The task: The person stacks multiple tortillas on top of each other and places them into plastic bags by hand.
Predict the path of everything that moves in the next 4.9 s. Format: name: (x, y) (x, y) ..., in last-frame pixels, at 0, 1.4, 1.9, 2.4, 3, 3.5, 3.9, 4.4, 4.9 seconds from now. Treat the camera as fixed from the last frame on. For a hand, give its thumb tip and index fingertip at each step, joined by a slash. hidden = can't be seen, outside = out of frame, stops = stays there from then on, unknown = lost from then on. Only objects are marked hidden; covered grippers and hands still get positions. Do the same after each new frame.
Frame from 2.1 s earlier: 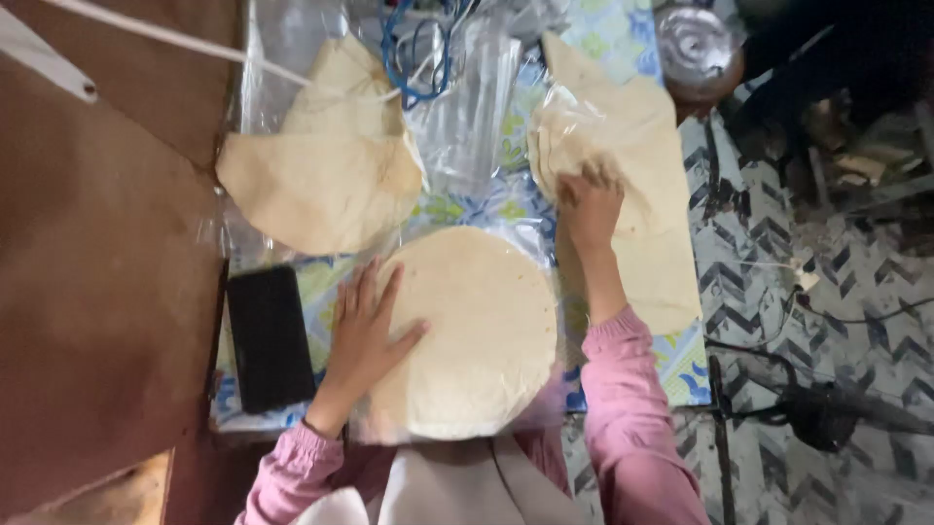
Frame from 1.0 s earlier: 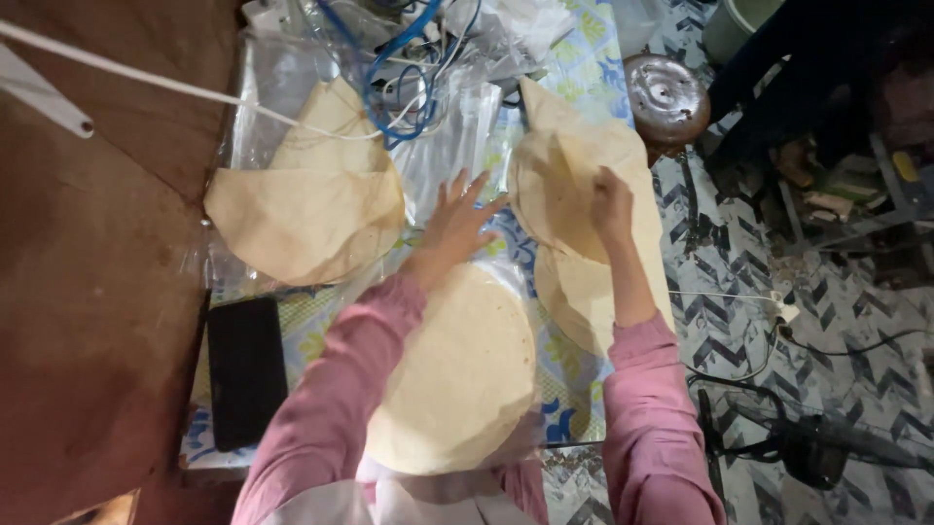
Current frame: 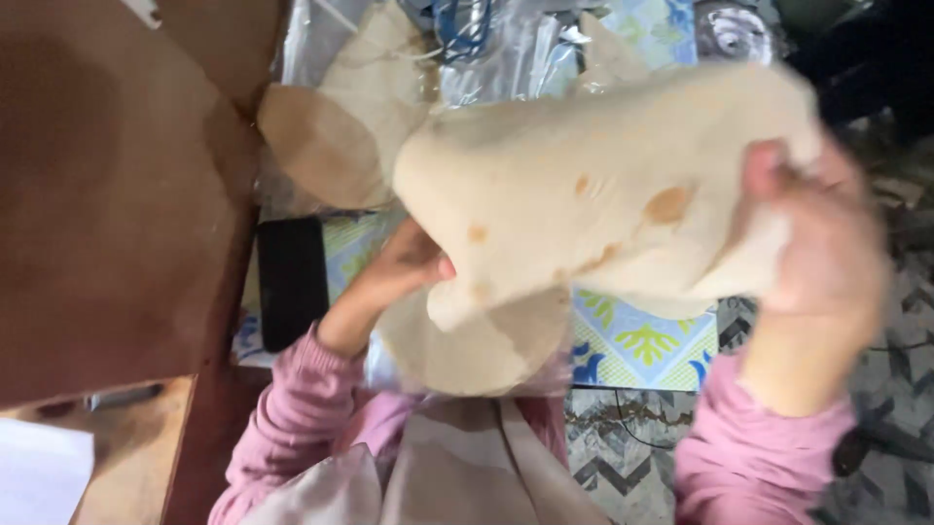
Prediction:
tortilla with small brown spots: (598, 197) (470, 298) stops
clear plastic sheet: hidden (494, 98) (476, 116) (448, 329) (469, 285) (468, 286) (466, 289) (466, 292) (480, 299)
left hand: (459, 267)/(469, 209) (460, 320)/(448, 271) (454, 318)/(442, 266) (400, 353)/(394, 318) (420, 211)/(394, 191) (395, 242)/(359, 215) (393, 320)/(364, 273) (386, 338)/(357, 285) (475, 287)/(450, 237)
right hand: (767, 161)/(750, 117) (473, 189)/(490, 144) (465, 155)/(468, 151) (524, 306)/(519, 321) (545, 250)/(560, 238) (566, 248)/(578, 236) (557, 313)/(584, 279) (554, 336)/(578, 297) (483, 265)/(520, 220)

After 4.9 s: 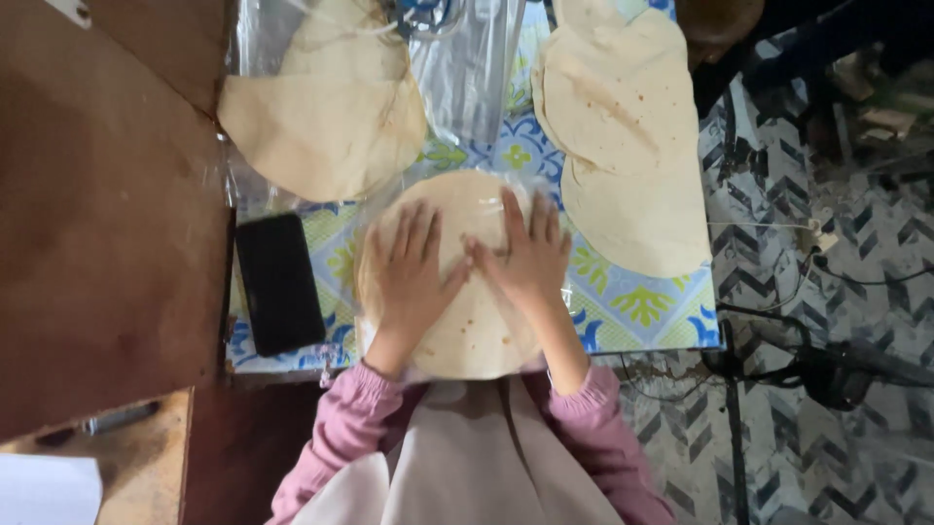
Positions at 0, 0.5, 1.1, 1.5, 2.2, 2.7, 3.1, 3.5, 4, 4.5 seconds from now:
tortilla with a long brown mark: (617, 98) (617, 98) (625, 116) (624, 117) (841, 168) (479, 183) (473, 264) (481, 245) (467, 265) (460, 280)
left hand: (466, 263)/(435, 212) (434, 263)/(400, 212) (428, 259)/(401, 212) (427, 260)/(402, 212) (419, 258)/(392, 212) (337, 243)/(380, 210) (377, 243)/(406, 232) (395, 238)/(391, 199) (396, 296)/(361, 241) (453, 301)/(427, 242)
right hand: (472, 239)/(507, 188) (553, 165)/(577, 142) (546, 118)/(566, 102) (581, 113)/(582, 110) (905, 179)/outside (627, 162)/(595, 141) (561, 255)/(551, 242) (569, 239)/(563, 226) (539, 273)/(560, 232) (487, 275)/(498, 232)

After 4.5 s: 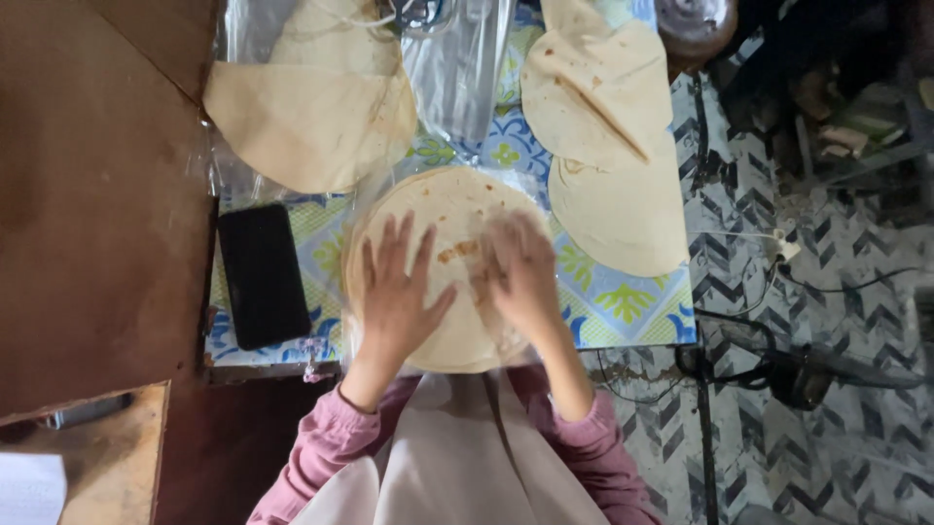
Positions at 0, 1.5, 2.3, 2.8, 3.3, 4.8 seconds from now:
clear plastic sheet: hidden (493, 43) (521, 29) (784, 132) (671, 261) (448, 279)
left hand: (453, 286)/(430, 227) (460, 91)/(458, 78) (546, 135)/(543, 72) (500, 99)/(499, 77) (520, 251)/(565, 137) (357, 249)/(353, 244)
right hand: (486, 262)/(500, 220) (468, 80)/(479, 90) (575, 81)/(557, 85) outside (602, 302)/(586, 291) (546, 228)/(551, 218)

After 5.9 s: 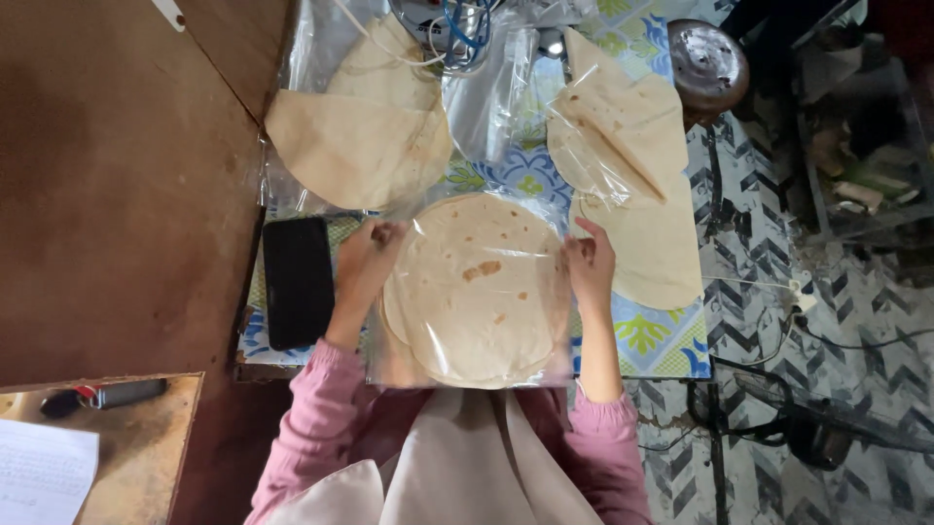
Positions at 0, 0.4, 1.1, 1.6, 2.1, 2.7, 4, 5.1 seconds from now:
pale creased tortilla: (613, 143) (613, 143) (613, 143) (613, 143) (613, 143) (613, 143) (613, 143) (657, 138)
clear plastic sheet: (595, 152) (595, 152) (595, 152) (595, 152) (595, 152) (595, 152) (602, 160) (484, 117)
left hand: (406, 227)/(394, 229) (396, 212)/(379, 200) (380, 270)/(350, 245) (378, 351)/(360, 325) (379, 342)/(357, 310) (464, 295)/(436, 239) (498, 177)/(516, 145) (440, 162)/(434, 144)
right hand: (566, 238)/(574, 221) (563, 221)/(558, 211) (572, 286)/(584, 254) (560, 348)/(577, 310) (567, 332)/(583, 300) (483, 290)/(514, 239) (660, 176)/(688, 169) (734, 123)/(726, 128)

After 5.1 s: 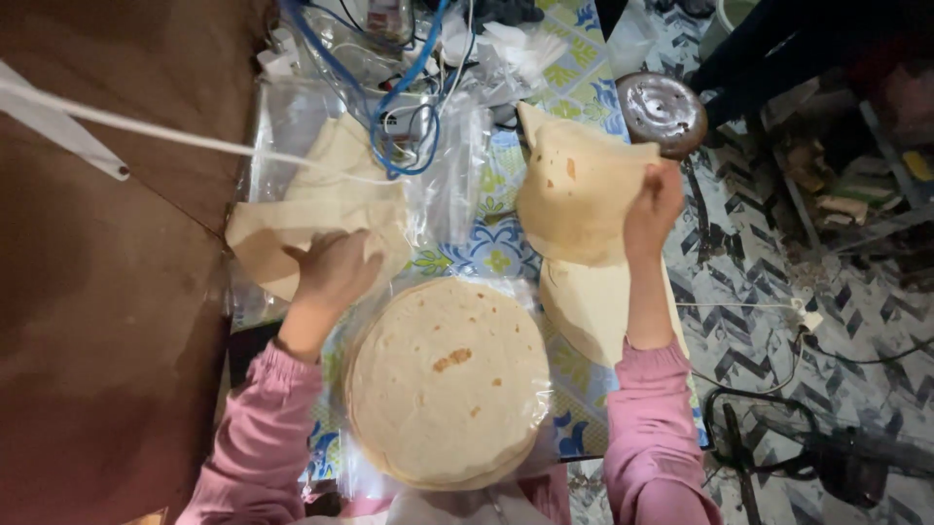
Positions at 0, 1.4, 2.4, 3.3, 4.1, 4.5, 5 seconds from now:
pale creased tortilla: (584, 190) (422, 393) (425, 376) (426, 394) stops
clear plastic sheet: (445, 182) (445, 182) (445, 182) (445, 182) (410, 376) (405, 385) (429, 388)
left hand: (372, 251)/(364, 233) (357, 473)/(365, 462) (351, 416)/(335, 396) (423, 429)/(361, 361) (286, 406)/(365, 375) (366, 432)/(314, 353) (298, 414)/(303, 424)
right hand: (651, 166)/(645, 172) (521, 442)/(497, 431) (488, 446)/(467, 409) (419, 312)/(421, 276) (404, 427)/(408, 454) (477, 421)/(462, 424) (544, 391)/(519, 384)

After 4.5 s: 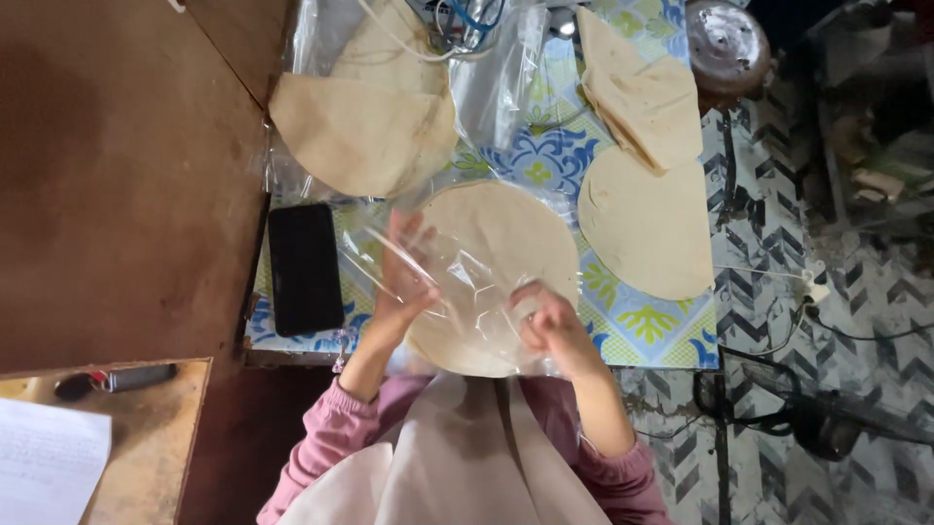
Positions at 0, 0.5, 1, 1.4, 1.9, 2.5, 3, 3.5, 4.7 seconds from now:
clear plastic sheet: (452, 277) (484, 284) (483, 273) (481, 274) (481, 276) (499, 270) stops
pale folded tortilla: (645, 99) (645, 99) (645, 99) (645, 99) (645, 99) (645, 99) (655, 86) (705, 241) outside
small folded tortilla: hidden hidden hidden hidden hidden hidden hidden (641, 235) (746, 224)
left hand: (440, 292)/(397, 214) (390, 258)/(389, 271) (413, 212)/(381, 188) (406, 224)/(375, 205) (396, 257)/(379, 249) (484, 289)/(460, 227) (485, 295)/(462, 230) (535, 289)/(527, 250) (706, 226)/(728, 174)
right hand: (540, 306)/(521, 309) (611, 289)/(585, 281) (580, 259)/(578, 266) (576, 258)/(580, 263) (586, 286)/(592, 270) (533, 279)/(548, 237) (684, 145)/(690, 142) (723, 146)/(752, 172) (670, 427)/(623, 407)

